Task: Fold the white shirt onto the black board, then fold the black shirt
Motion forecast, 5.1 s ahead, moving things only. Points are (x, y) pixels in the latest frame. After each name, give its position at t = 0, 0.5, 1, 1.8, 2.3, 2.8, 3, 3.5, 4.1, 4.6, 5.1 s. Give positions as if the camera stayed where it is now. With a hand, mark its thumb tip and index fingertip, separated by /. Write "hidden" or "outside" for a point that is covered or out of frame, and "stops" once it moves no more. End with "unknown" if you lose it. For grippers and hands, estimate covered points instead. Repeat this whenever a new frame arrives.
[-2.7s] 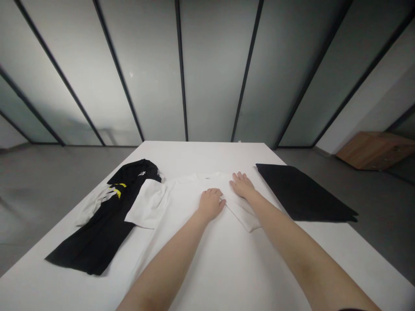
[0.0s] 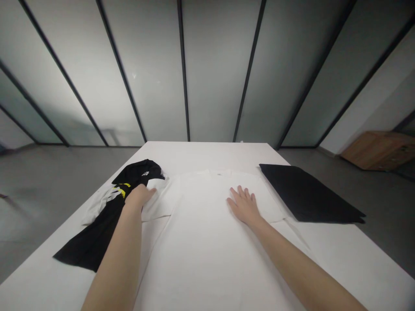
left hand: (154, 190)/(146, 192) (145, 182)/(144, 183) (153, 179)/(151, 183) (179, 182)/(181, 185) (170, 201)/(171, 199) (176, 205)/(169, 207) (178, 198)/(172, 203) (178, 195)/(174, 201) (175, 197)/(174, 196) (175, 190)/(175, 189) (188, 193)/(186, 187)
right hand: (229, 199)/(232, 189) (230, 201)/(232, 190) (231, 200)/(231, 191) (230, 201)/(231, 191) (206, 190)/(211, 187) (203, 182)/(202, 182) (203, 184)/(202, 182) (196, 187)/(203, 177) (188, 219)/(184, 211) (184, 217)/(188, 219) (188, 215)/(186, 215)

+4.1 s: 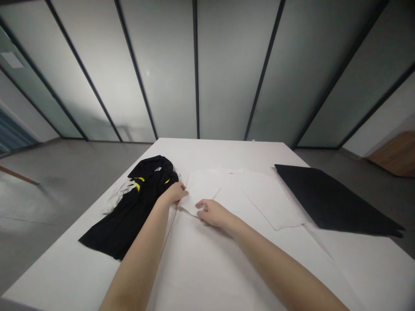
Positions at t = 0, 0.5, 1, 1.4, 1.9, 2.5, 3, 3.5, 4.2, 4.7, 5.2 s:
left hand: (186, 193)/(185, 192) (187, 186)/(187, 185) (199, 190)/(198, 184) (199, 179)/(194, 171) (194, 172)/(190, 172) (195, 170)/(192, 166) (202, 190)/(201, 181) (197, 197)/(196, 187) (191, 215)/(191, 201) (218, 188)/(214, 181) (212, 176)/(209, 171)
right hand: (200, 215)/(196, 208) (196, 213)/(200, 216) (200, 212)/(198, 211) (199, 213)/(198, 211) (195, 218)/(198, 211) (197, 215)/(197, 215) (206, 204)/(206, 192) (217, 196)/(221, 185) (217, 197)/(212, 192) (241, 190)/(242, 183) (254, 178)/(255, 173)

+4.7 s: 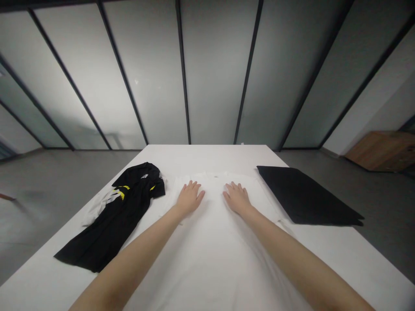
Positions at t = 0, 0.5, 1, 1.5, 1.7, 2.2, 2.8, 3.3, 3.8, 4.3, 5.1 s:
white T-shirt: (217, 232) (217, 231) (216, 231) (214, 220) (213, 211) (213, 210) (212, 211) (211, 212) (212, 208) (209, 198) (211, 201)
left hand: (202, 191)/(200, 185) (198, 180)/(196, 175) (195, 209)/(187, 197) (194, 196)/(187, 186) (192, 189)/(187, 180) (185, 189)/(185, 186) (186, 190)/(184, 184) (197, 218)/(190, 202) (197, 207)/(187, 194) (188, 192)/(182, 183) (181, 229)/(184, 213)
right hand: (225, 192)/(226, 185) (238, 180)/(239, 175) (237, 212)/(240, 200) (230, 197)/(232, 187) (226, 189)/(228, 180) (236, 186)/(233, 183) (240, 187)/(241, 183) (226, 217)/(227, 203) (224, 208)/(228, 196) (226, 191)/(228, 182) (240, 220)/(238, 207)

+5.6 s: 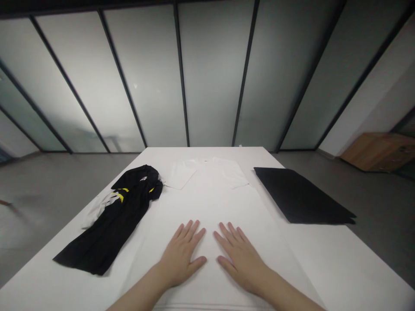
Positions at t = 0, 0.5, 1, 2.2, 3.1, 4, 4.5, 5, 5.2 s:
white T-shirt: (209, 202) (209, 202) (209, 202) (208, 217) (209, 216) (194, 213) stops
left hand: (205, 261)/(207, 232) (164, 247)/(166, 228) (184, 223)/(188, 219) (221, 227)/(218, 220) (260, 198)/(253, 197) (212, 191)/(214, 185) (212, 191)/(214, 181) (214, 182)/(214, 174) (211, 183)/(212, 176)
right hand: (219, 259)/(212, 235) (251, 233)/(247, 217) (260, 216)/(252, 214) (256, 221)/(252, 219) (258, 238)/(261, 235) outside/(216, 289) outside outside outside/(214, 308)

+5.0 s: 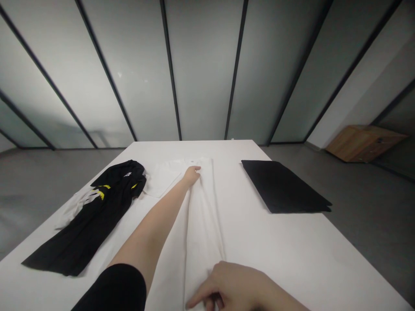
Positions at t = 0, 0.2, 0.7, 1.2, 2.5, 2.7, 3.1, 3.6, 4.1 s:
white T-shirt: (178, 207) (178, 206) (177, 207) (174, 196) stops
left hand: (200, 176)/(201, 168) (197, 177)/(199, 170) (216, 205)/(212, 191) (213, 183)/(208, 174) (202, 196)/(196, 187) (200, 209)/(197, 197) (198, 224)/(198, 211) (207, 266)/(205, 240) (204, 279)/(203, 269)
right hand: outside/(189, 310) outside/(189, 301) (210, 250)/(202, 239) (213, 248)/(211, 229) (208, 269)/(204, 262) (211, 263)/(209, 266) (210, 271)/(202, 272) (233, 233)/(225, 223) (211, 245)/(204, 226)

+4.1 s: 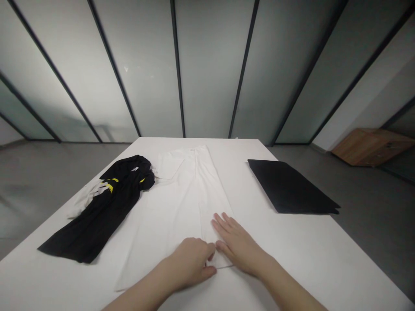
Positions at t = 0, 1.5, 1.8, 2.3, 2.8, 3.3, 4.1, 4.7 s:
white T-shirt: (182, 190) (180, 191) (180, 191) (180, 191) (180, 191) (181, 190) (183, 203) (183, 202)
left hand: (212, 272)/(210, 263) (209, 271)/(211, 270) (206, 271)/(211, 269) (207, 267)/(211, 263) (214, 255)/(215, 246) (221, 261)/(220, 260) (223, 310)/(220, 306) (225, 213)/(220, 200)
right hand: (219, 241)/(211, 222) (215, 229)/(210, 212) (231, 201)/(231, 191) (213, 219)/(208, 208) (214, 217)/(208, 207) (215, 217)/(208, 207) (202, 202)/(203, 188) (233, 181)/(220, 180)

